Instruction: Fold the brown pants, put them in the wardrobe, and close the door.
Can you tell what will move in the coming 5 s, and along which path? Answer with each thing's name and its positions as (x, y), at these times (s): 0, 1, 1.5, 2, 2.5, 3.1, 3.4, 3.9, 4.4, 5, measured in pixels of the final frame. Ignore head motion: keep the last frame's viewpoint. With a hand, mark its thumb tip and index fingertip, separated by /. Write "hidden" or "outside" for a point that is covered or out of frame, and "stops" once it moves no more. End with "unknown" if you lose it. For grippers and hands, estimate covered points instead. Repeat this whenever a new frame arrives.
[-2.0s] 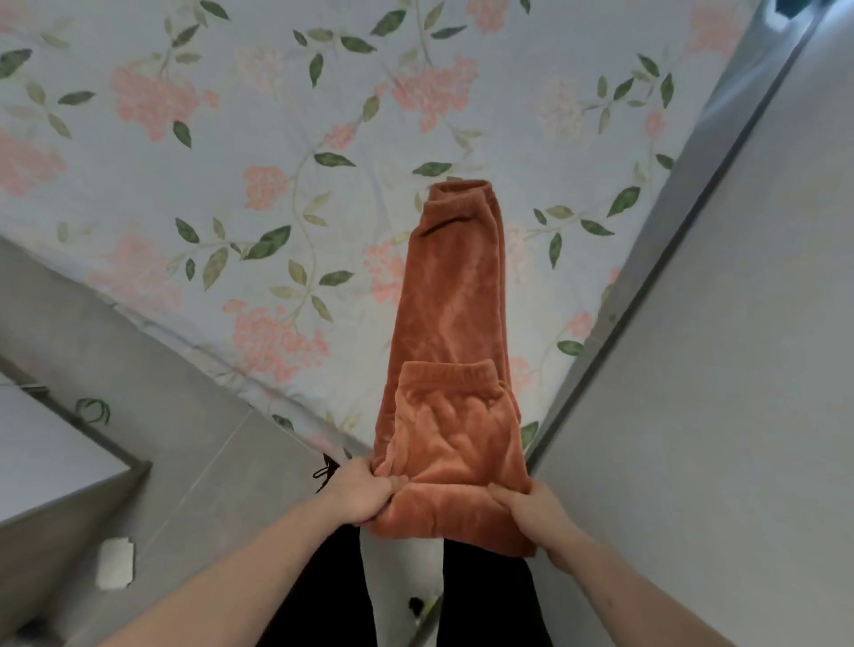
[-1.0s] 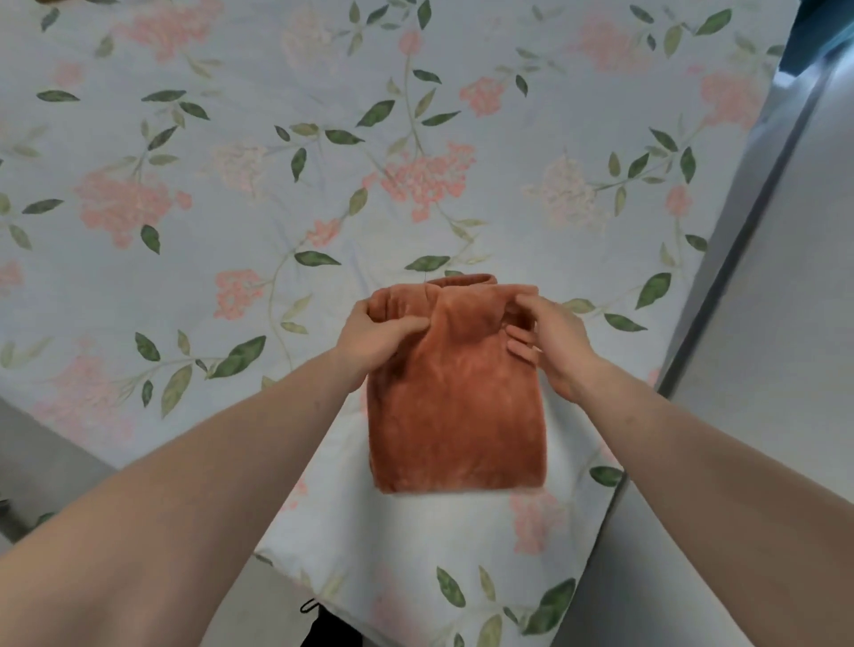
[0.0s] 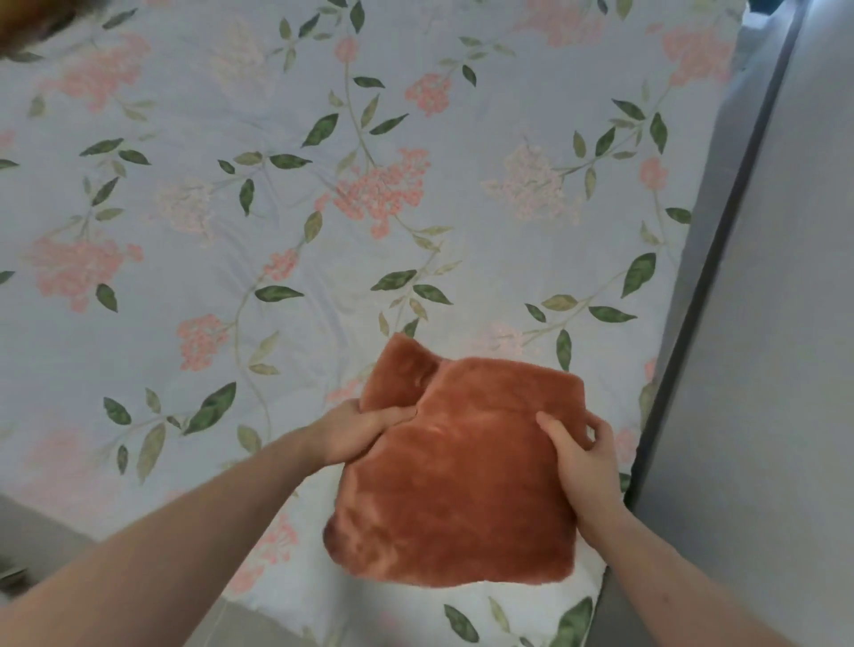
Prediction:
brown fleece pants: (460, 470) outside hidden hidden hidden hidden hidden hidden hidden hidden
left hand: (415, 417)/(400, 420) (416, 642)/(354, 540) unknown
right hand: (538, 413)/(569, 408) (634, 589)/(624, 539) unknown

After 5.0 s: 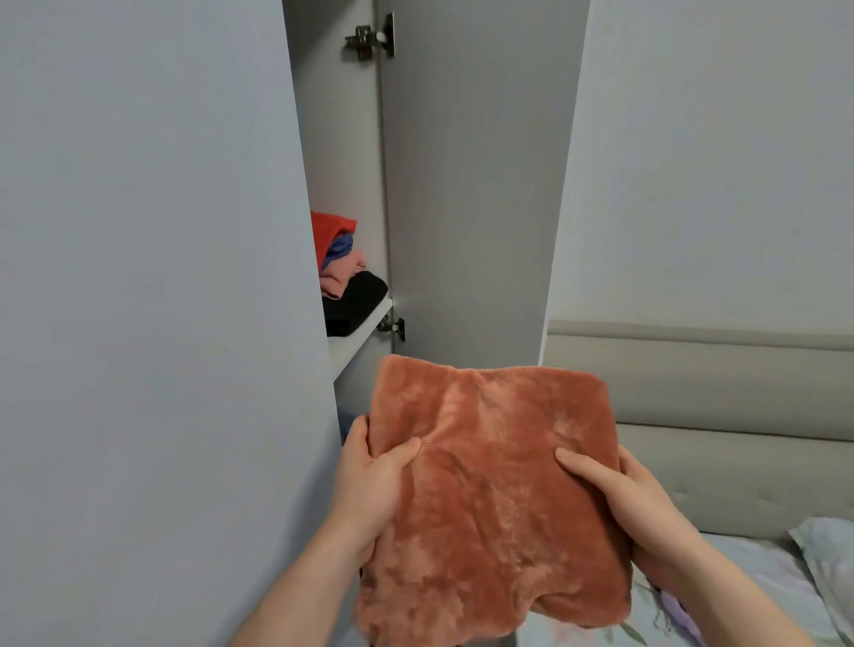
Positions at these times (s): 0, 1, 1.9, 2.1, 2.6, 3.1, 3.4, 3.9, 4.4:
brown fleece pants: (491, 496) (418, 291) (331, 242) (323, 251) (313, 275) (284, 310) (308, 281) (288, 288) (301, 280)
left hand: (419, 443)/(407, 423) (371, 286)/(344, 285) (313, 270)/(278, 289) (317, 280)/(276, 300) (296, 307)/(257, 339) (364, 318)/(299, 304) (369, 318)/(359, 290) (346, 357)/(314, 322) (356, 354)/(322, 326)
right hand: (553, 455)/(559, 438) (473, 284)/(460, 297) (291, 188)/(303, 195) (259, 207)/(249, 211) (243, 222)/(231, 219) (233, 289)/(221, 264) (250, 281)/(234, 251) (285, 296)/(264, 293) (326, 307)/(292, 289)

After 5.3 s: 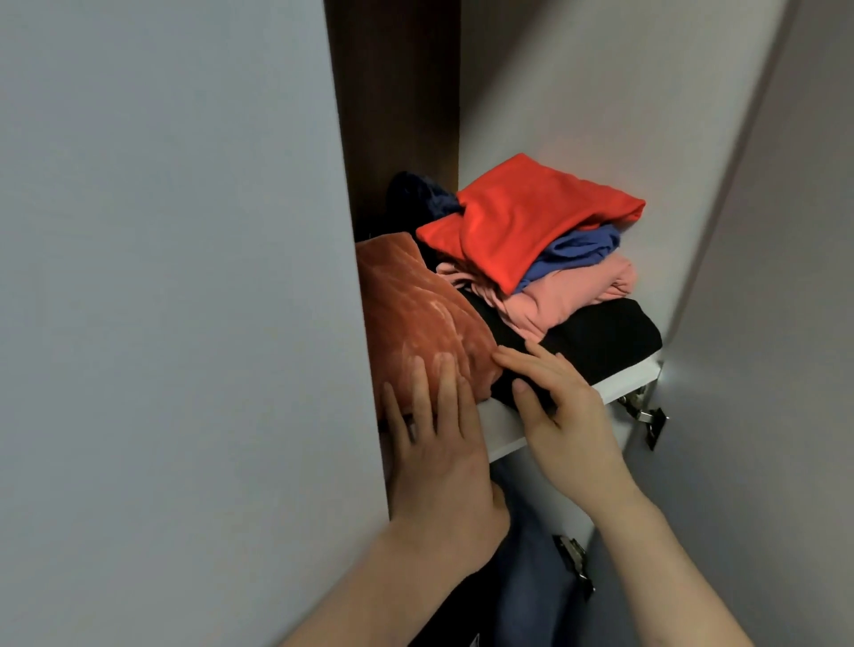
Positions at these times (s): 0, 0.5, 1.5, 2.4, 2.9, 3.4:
brown fleece pants: (420, 320) (435, 369) (435, 369) (435, 369) hidden hidden
gray wardrobe door with black handle: (767, 380) (767, 380) outside (655, 404) (620, 349) (585, 340)
left hand: (484, 477)/(459, 369) (504, 556)/(527, 441) (409, 626)/(464, 544) outside/(238, 642) outside outside/(173, 641)
right hand: (520, 386)/(494, 354) (625, 493)/(599, 436) unknown

